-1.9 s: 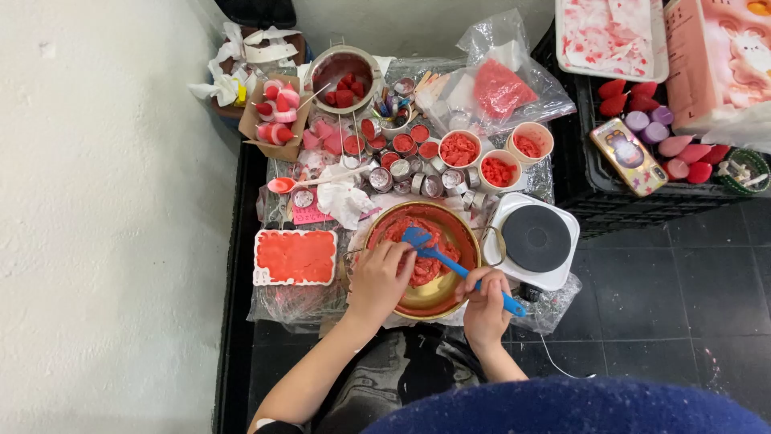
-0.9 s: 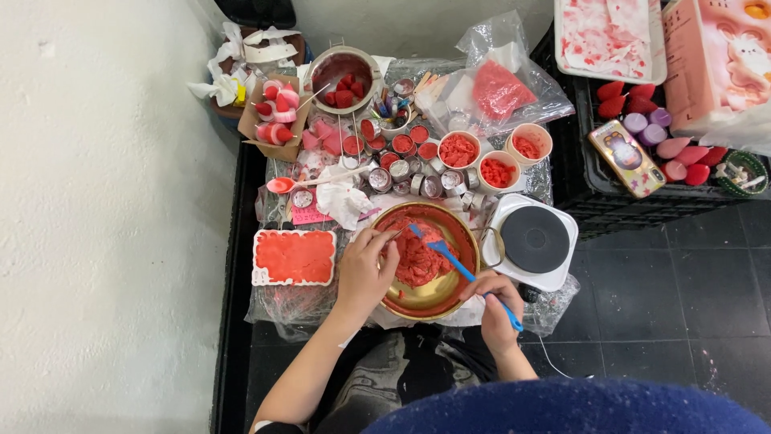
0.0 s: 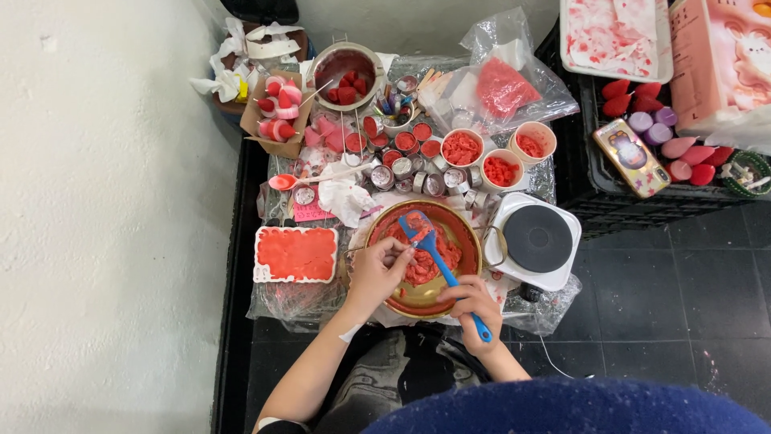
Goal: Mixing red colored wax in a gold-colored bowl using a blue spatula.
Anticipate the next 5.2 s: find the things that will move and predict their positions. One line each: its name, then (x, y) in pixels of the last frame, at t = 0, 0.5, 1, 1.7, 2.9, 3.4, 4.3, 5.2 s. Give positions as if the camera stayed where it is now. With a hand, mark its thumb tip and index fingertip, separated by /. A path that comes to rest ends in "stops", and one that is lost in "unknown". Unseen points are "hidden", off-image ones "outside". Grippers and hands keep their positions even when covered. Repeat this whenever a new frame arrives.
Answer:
blue spatula: (447, 274) (444, 277) (445, 278) (457, 284) (452, 281) (479, 274) (479, 250) (493, 245)
thin metal scraping tool: (411, 245) (395, 235) (408, 248) (406, 240) (403, 246) (348, 230) (338, 231) (342, 228)
left hand: (411, 252)/(412, 256) (398, 241)/(394, 245) (411, 253)/(407, 256) (411, 248)/(405, 248) (399, 254)/(398, 250) (355, 239)/(352, 235) (344, 239)/(334, 239) (380, 253)/(367, 227)
right hand: (458, 313)/(454, 314) (458, 319)/(453, 319) (458, 316)/(454, 319) (471, 322)/(466, 323) (457, 315)/(455, 311) (512, 288)/(504, 289) (504, 235)/(491, 251) (497, 243)/(508, 241)

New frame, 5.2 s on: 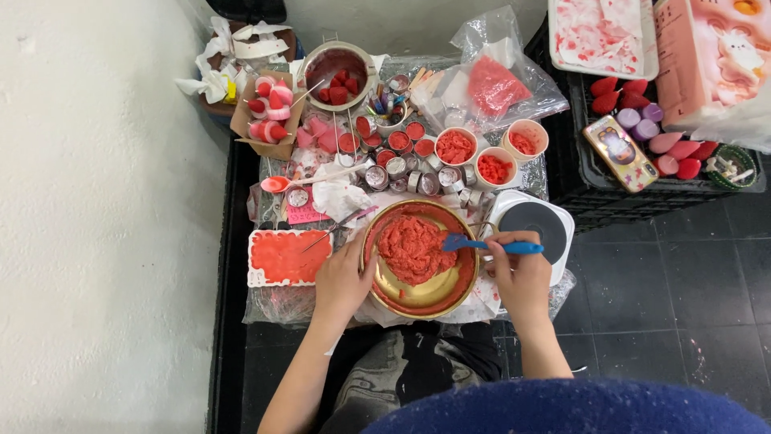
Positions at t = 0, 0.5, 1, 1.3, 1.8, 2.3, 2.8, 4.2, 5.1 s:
blue spatula: (488, 246) (468, 221) (459, 216) (466, 226) (465, 246) (440, 282) (440, 290) stops
left hand: (375, 255)/(363, 230) (371, 266)/(364, 234) (371, 264)/(365, 234) (419, 237)/(416, 208) (410, 221)/(405, 215) (390, 245)/(384, 240) (404, 269)/(401, 263) (374, 263)/(370, 253) (382, 277)/(388, 271)
right hand: (492, 244)/(503, 241) (474, 220)/(479, 216) (462, 213)/(467, 208) (472, 225)/(476, 220) (473, 249)/(472, 248) (437, 327)/(434, 283) (391, 230)/(400, 219) (408, 260)/(406, 248) (420, 233)/(416, 225)

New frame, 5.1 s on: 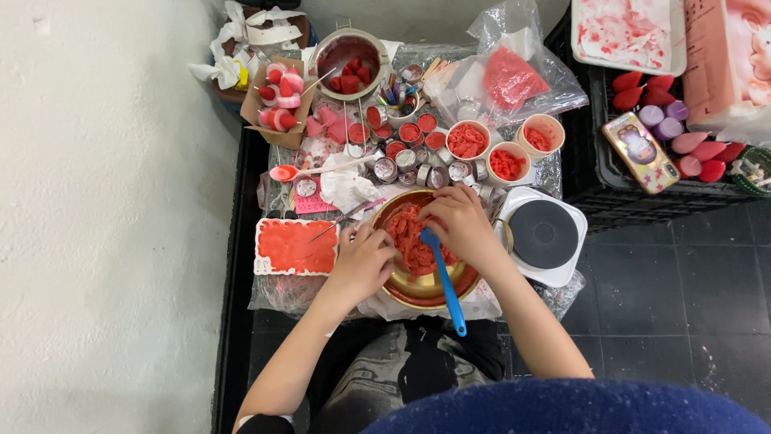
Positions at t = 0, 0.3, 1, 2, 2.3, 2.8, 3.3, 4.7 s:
blue spatula: (445, 280) (445, 280) (445, 280) (471, 247) (506, 237) (529, 236) (496, 241) (466, 195)
left hand: (389, 267)/(394, 261) (396, 255)/(409, 245) (397, 250)/(405, 233) (382, 249)/(385, 225) (375, 245)/(380, 219) (383, 244)/(382, 223) (370, 249)/(365, 240) (394, 201)/(403, 188)
right hand: (429, 224)/(425, 216) (425, 227)/(421, 218) (459, 216)/(455, 198) (471, 265)/(462, 255) (520, 232)/(511, 235) (568, 228)/(550, 230) (503, 238)/(508, 229) (452, 191)/(461, 194)

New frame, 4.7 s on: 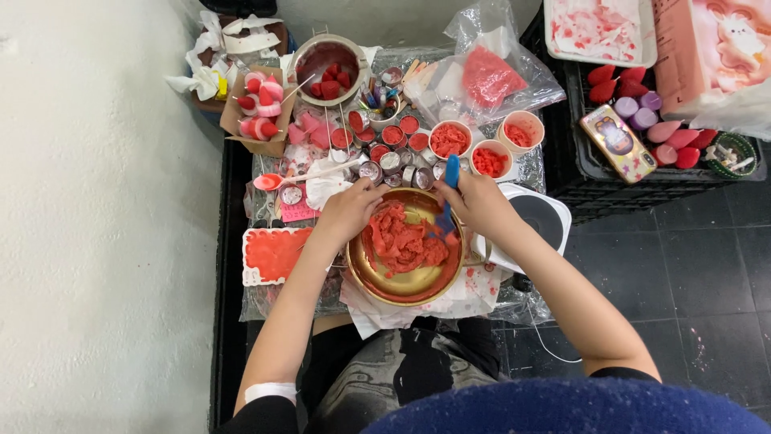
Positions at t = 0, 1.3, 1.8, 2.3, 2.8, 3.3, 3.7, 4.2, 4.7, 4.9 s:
blue spatula: (449, 193) (462, 214) (476, 213) (458, 199) (463, 195) (459, 203) stops
soft red wax mass: (404, 240) (408, 235) (400, 226) (403, 229) (404, 235) (393, 228) stops
left hand: (379, 202)/(387, 189) (424, 301)/(404, 252) (445, 270)/(441, 252) (427, 280)/(426, 271) (380, 257)/(381, 248) (430, 269)/(444, 267) (434, 267)/(440, 268) (434, 272)/(434, 271) (432, 274)/(437, 274) (423, 274)/(424, 273)
right hand: (436, 190)/(445, 192) (453, 209)/(455, 210) (478, 193)/(476, 208) (462, 193)/(461, 193) (474, 187)/(463, 210) (463, 199)/(454, 199) stops

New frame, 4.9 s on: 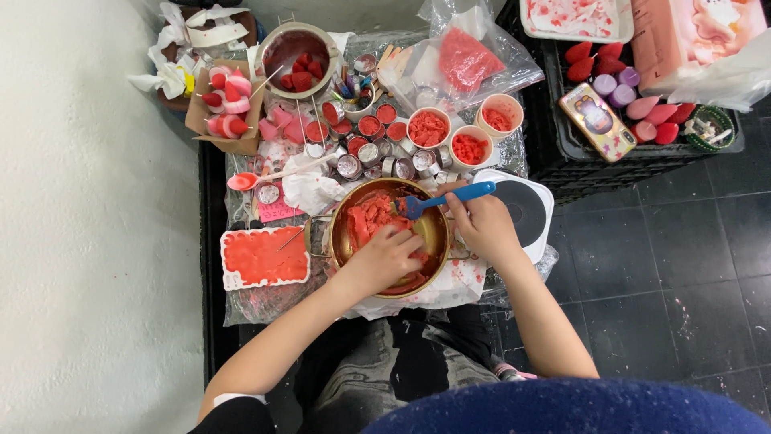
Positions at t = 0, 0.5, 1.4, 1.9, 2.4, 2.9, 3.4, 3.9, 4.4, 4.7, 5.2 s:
blue spatula: (445, 199) (445, 202) (442, 209) (442, 210) (441, 210) (439, 213) (385, 221) (376, 203) (362, 212) (364, 201) (357, 226)
soft red wax mass: (377, 222) (381, 235) (381, 232) (381, 232) (386, 233) (389, 234) (376, 240) (378, 242) (378, 248) (377, 248) (378, 254)
left hand: (411, 269)/(412, 268) (361, 256)/(363, 250) (371, 179)/(374, 176) (380, 170)/(381, 162) (366, 221)/(374, 206) (381, 240)/(378, 227) (339, 241)/(323, 211) (341, 250)/(325, 221) (342, 249)/(328, 224) stops
right hand: (449, 195)/(440, 195) (449, 200)/(439, 197) (442, 207)/(435, 203) (442, 209)/(434, 204) (443, 209)/(433, 206) (441, 210)/(433, 207) (383, 208)/(391, 205) (361, 193)/(374, 188) (354, 199)/(362, 197) (346, 194)/(358, 190) (341, 222)/(352, 215)

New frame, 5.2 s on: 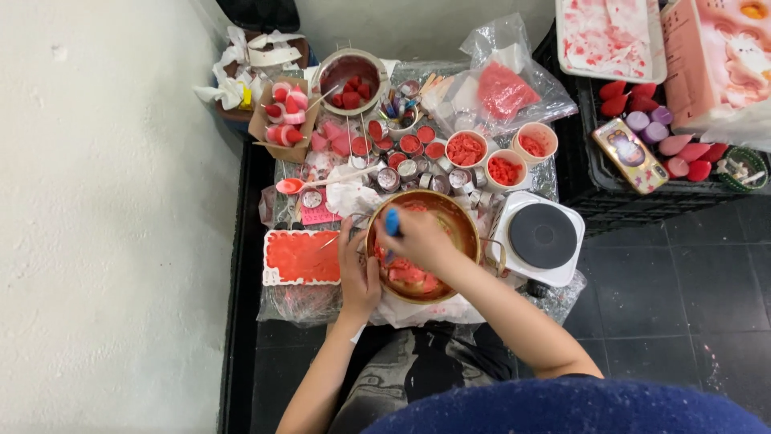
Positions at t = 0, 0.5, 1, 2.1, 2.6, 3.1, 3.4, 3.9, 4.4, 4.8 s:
blue spatula: (392, 231) (392, 257) (418, 246) (394, 202) (428, 208) (383, 214) (390, 210) (408, 203) (457, 211) (406, 204)
soft red wax mass: (410, 259) (411, 235) (404, 245) (415, 252) (412, 246) (408, 257) (407, 257) (416, 255) (418, 247) (415, 254)
right hand: (377, 226)/(387, 221) (387, 256)/(396, 250) (405, 236)/(409, 238) (380, 198)/(392, 200) (412, 194)/(429, 208) (367, 212)/(378, 217) (376, 196)/(382, 204) (391, 191)/(399, 203) (448, 192)/(449, 198) (387, 196)/(398, 196)

